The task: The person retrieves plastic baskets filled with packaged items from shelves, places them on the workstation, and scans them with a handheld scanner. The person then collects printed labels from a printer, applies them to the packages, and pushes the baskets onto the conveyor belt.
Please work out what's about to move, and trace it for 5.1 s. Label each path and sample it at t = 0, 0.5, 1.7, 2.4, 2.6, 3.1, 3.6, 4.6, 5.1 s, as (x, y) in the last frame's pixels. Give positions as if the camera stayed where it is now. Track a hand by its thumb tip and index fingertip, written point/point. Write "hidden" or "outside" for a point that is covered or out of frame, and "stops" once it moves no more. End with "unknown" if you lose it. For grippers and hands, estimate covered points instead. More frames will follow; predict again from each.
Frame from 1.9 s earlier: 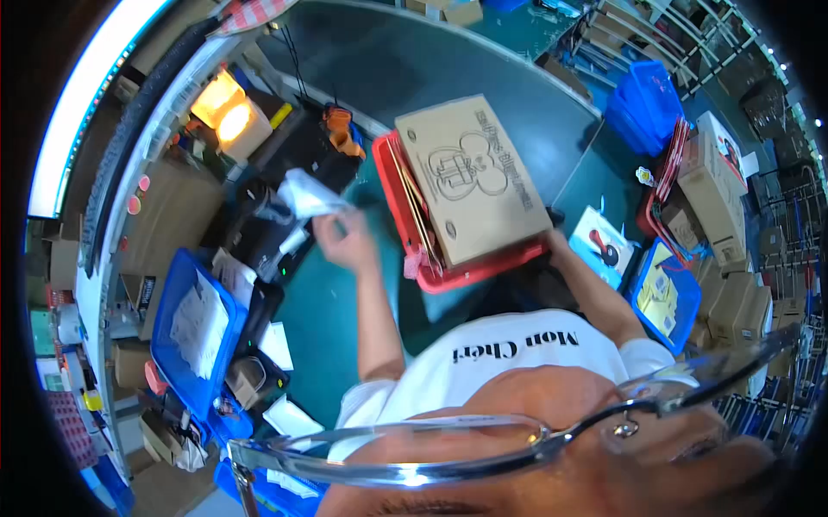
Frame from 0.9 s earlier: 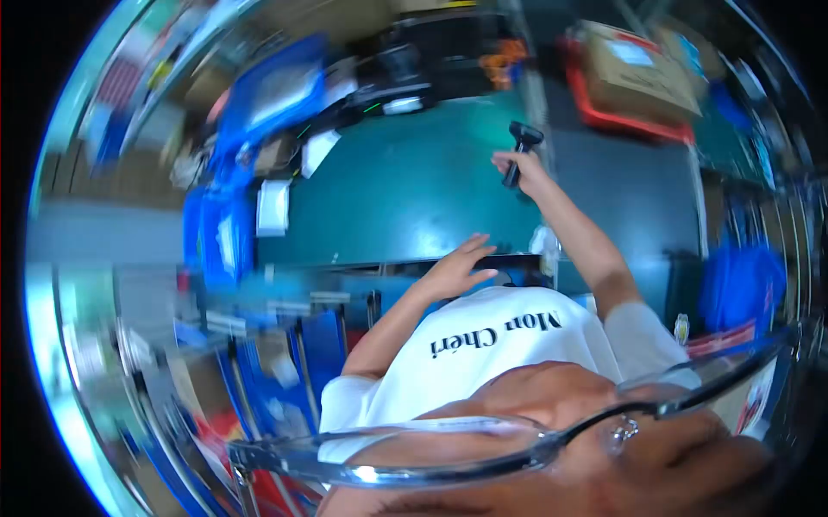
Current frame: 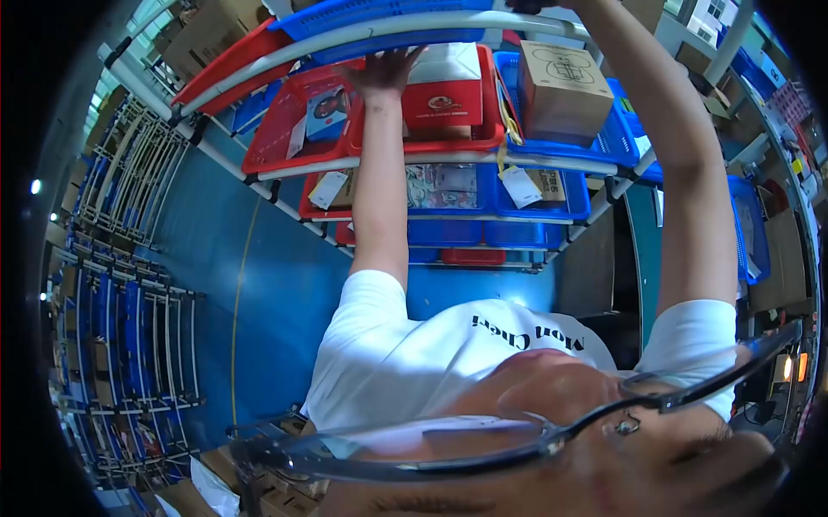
black handheld barcode scanner: hidden hidden (634, 482) (638, 483) (697, 488) (725, 445) (729, 442) (744, 410) (725, 420)
blue plastic basket: hidden (390, 2) (663, 422) (677, 414) stops
MarTube cardboard box: hidden hidden (660, 430) (661, 427) (696, 427) stops
white order slip: hidden hidden hidden (755, 424) (751, 427) (731, 427) stops
red and yellow gift bags with pink ribbons: hidden hidden (684, 386) (693, 378) (730, 389) (717, 385) (728, 378) (731, 374) (724, 387)

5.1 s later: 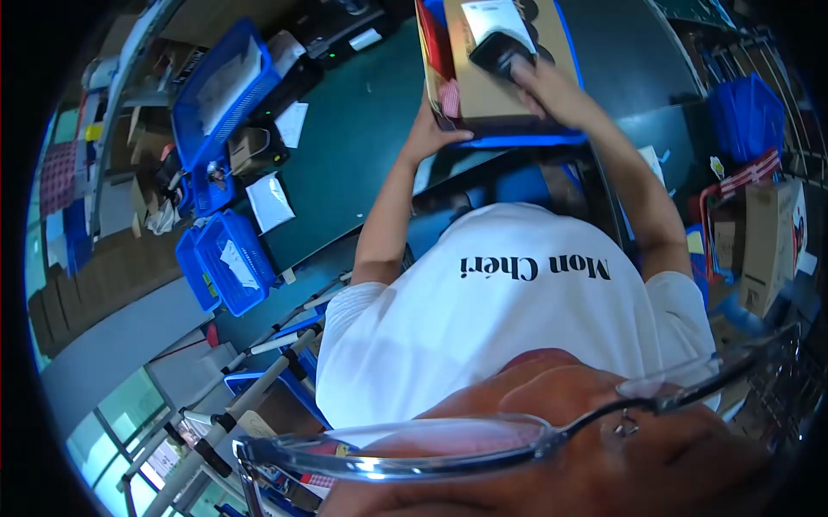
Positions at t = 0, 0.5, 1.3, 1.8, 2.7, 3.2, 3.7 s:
black handheld barcode scanner: (502, 56) (509, 167) (543, 114) (639, 22) (603, 114) hidden hidden
blue plastic basket: (507, 80) (507, 80) (507, 80) (507, 80) (511, 71) (514, 65) (519, 65)
MarTube cardboard box: (507, 58) (507, 58) (507, 58) (518, 29) (526, 40) (540, 40) (552, 47)
white order slip: (497, 25) (497, 25) (497, 25) (589, 2) hidden hidden hidden
red and yellow gift bags with pink ribbons: (437, 58) (452, 54) (453, 36) (453, 36) (448, 45) (446, 37) (456, 41)
left hand: (465, 124)/(430, 77) (476, 92)/(453, 74) (477, 78)/(435, 50) (567, 68)/(554, 35) (452, 104)/(447, 92) (375, 54)/(375, 54) (376, 32)/(374, 34)
right hand: (511, 71)/(518, 77) (509, 196)/(533, 164) (540, 142)/(559, 112) (613, 32)/(622, 35) (577, 121)/(577, 113) (577, 126)/(577, 117) (581, 128)/(583, 121)

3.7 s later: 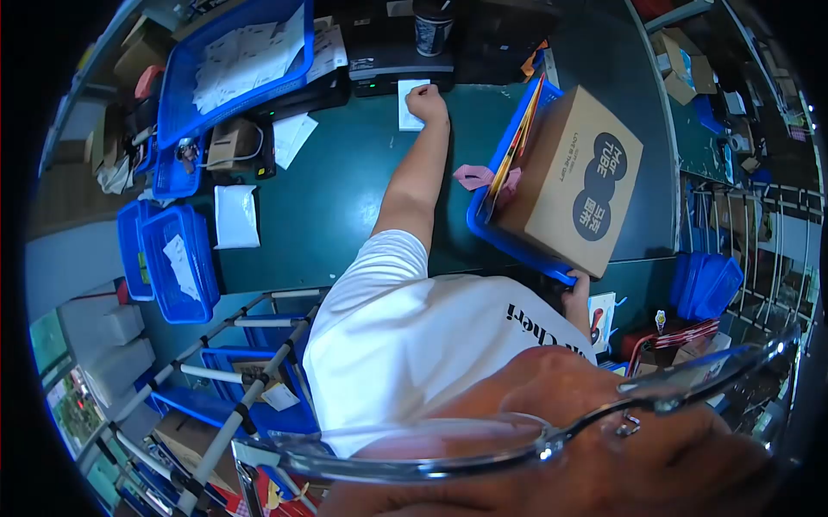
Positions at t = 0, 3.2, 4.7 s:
red plastic basket: hidden outside (518, 232)
cardboard box with mouse drawing: hidden outside (545, 207)
left hand: (432, 87)/(429, 87) outside (578, 109)/(583, 104)
right hand: (570, 272)/(574, 263) (537, 482)/(516, 480) (588, 268)/(593, 266)

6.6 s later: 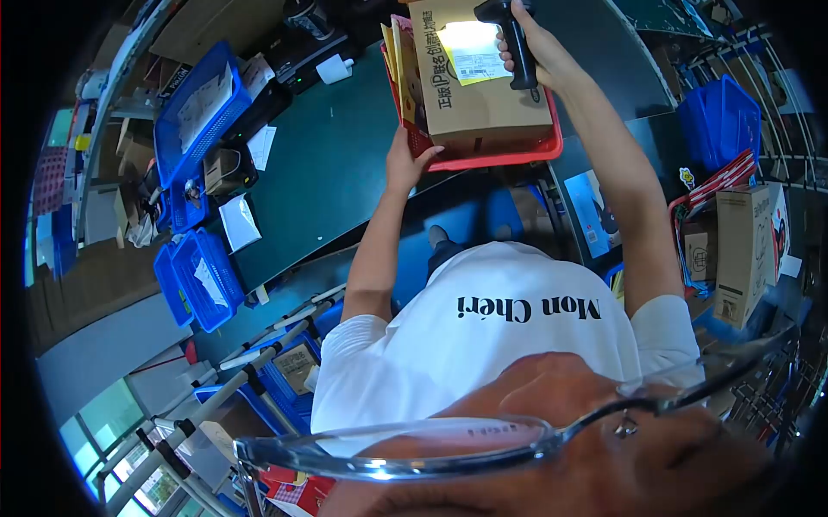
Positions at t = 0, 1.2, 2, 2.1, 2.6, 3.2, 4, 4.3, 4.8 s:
black handheld barcode scanner: (512, 36) (531, 198) (607, 149) (615, 138) (541, 124) (554, 113) (569, 106) stops
cardboard box with mouse drawing: (480, 70) (483, 86) (511, 82) (511, 82) (511, 82) (511, 82) (485, 72) (482, 68) (479, 60)
white and yellow order slip: (475, 52) (475, 52) (475, 52) (475, 52) (475, 52) (475, 52) (475, 52) (475, 52) (536, 99)
red and yellow gift bag with cartoon print: (399, 74) (399, 74) (433, 70) (451, 104) (433, 105) (431, 98) (381, 60) (396, 67) (396, 67)
left hand: (441, 147)/(415, 124) (434, 132)/(399, 116) (451, 104)/(451, 86) (496, 123)/(505, 105) (511, 143)/(514, 121) (490, 132)/(495, 100) (356, 66)/(347, 65) (400, 113)/(386, 104) (519, 141)/(543, 98)
right hand: (519, 1)/(509, 33) (522, 229)/(552, 203) (602, 169)/(598, 161) (626, 130)/(596, 140) (530, 86)/(529, 132) (562, 72)/(538, 111) (547, 109)/(552, 110) stops

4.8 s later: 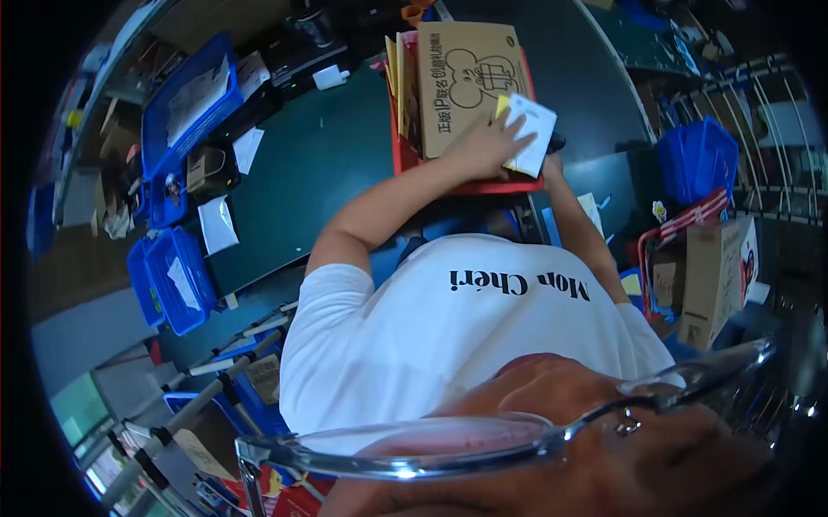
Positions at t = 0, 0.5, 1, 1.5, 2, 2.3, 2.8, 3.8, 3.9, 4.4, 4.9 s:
black handheld barcode scanner: (555, 143) (548, 145) (551, 177) (556, 178) (561, 178) (563, 179) (486, 92) (271, 488) (267, 490) (408, 471) (536, 297)
red plastic basket: (466, 127) (478, 133) (465, 125) (467, 121) (464, 121) (486, 107) (559, 43) stops
cardboard box with mouse drawing: (474, 88) (477, 92) (484, 93) (477, 85) (479, 76) (514, 64) (567, 10) stops
red and yellow gift bag with cartoon print: (400, 88) (400, 74) (417, 68) (418, 65) (424, 44) (453, 44) hidden hidden hidden hidden hidden
white printed label: (329, 78) (329, 78) (327, 79) (328, 89) (467, 78) (557, 8) (557, 8) (557, 8) (557, 8) (557, 8) hidden
blue plastic basket: hidden hidden hidden hidden hidden hidden hidden (212, 414) (223, 423) (328, 433) (420, 290)
cardboard box with mouse drawing: hidden hidden hidden hidden hidden hidden hidden (216, 455) (220, 460) (283, 465) (368, 272)
red gift bags with yellow ribbons: hidden hidden hidden hidden hidden hidden hidden (264, 495) (266, 499) outside (345, 364)
left hand: (506, 173)/(534, 134) (546, 113)/(555, 105) (331, 88)/(331, 88) (335, 69)/(334, 74) (484, 109)/(499, 78) (492, 170)/(516, 126) (437, 258)/(421, 245) (258, 439)/(249, 438) (259, 442)/(250, 441) (355, 490)/(350, 480) (358, 358)/(370, 347)
right hand: (531, 142)/(535, 143) (528, 152)/(535, 158) (527, 185)/(529, 174) (537, 176)/(538, 174) (526, 189)/(524, 184) (539, 182)/(539, 173) (473, 99)/(475, 98) (265, 481)/(253, 487) (264, 484)/(251, 489) (390, 465)/(376, 467) (528, 322)/(521, 311)

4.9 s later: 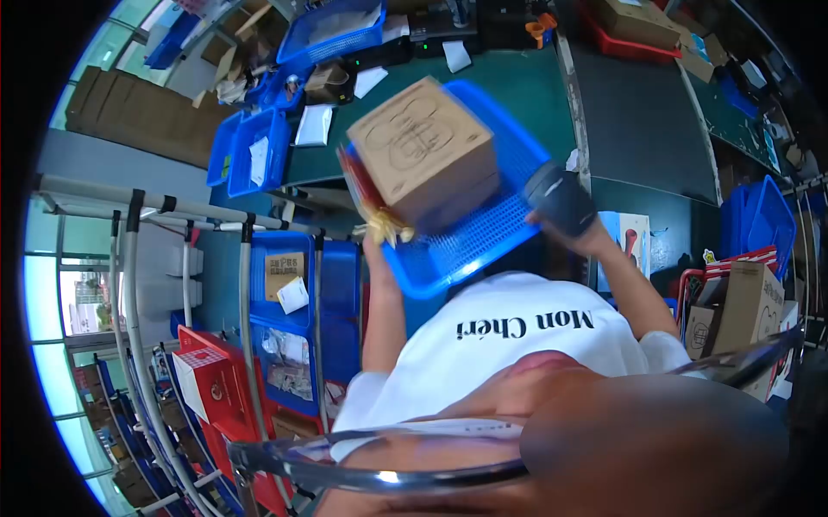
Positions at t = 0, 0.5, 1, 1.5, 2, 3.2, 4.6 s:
black handheld barcode scanner: (559, 199) (592, 149) (594, 163) (594, 166) (611, 98) (621, 136) (528, 38)
blue plastic basket: (459, 194) (521, 132) (522, 140) (524, 135) (530, 101) stops
cardboard box with mouse drawing: (424, 153) (530, 92) (537, 147) (534, 144) (533, 82) stops
red gift bags with yellow ribbons: (366, 194) (482, 87) (495, 108) (490, 103) hidden (477, 59) (468, 45)
white and yellow order slip: hidden hidden (524, 50) (546, 48) (550, 83) (516, 73) (516, 73)
left hand: (377, 219)/(393, 216) (460, 79)/(468, 70) (531, 50)/(531, 50) (540, 45)/(547, 48) (515, 76)/(536, 71) (478, 91)/(466, 84) (435, 59)/(438, 58)
right hand: (545, 226)/(542, 210) (566, 162)/(575, 154) (569, 161)/(584, 164) (571, 156)/(593, 166) (626, 75)/(603, 86) (639, 112)/(614, 117) (544, 11)/(523, 28)

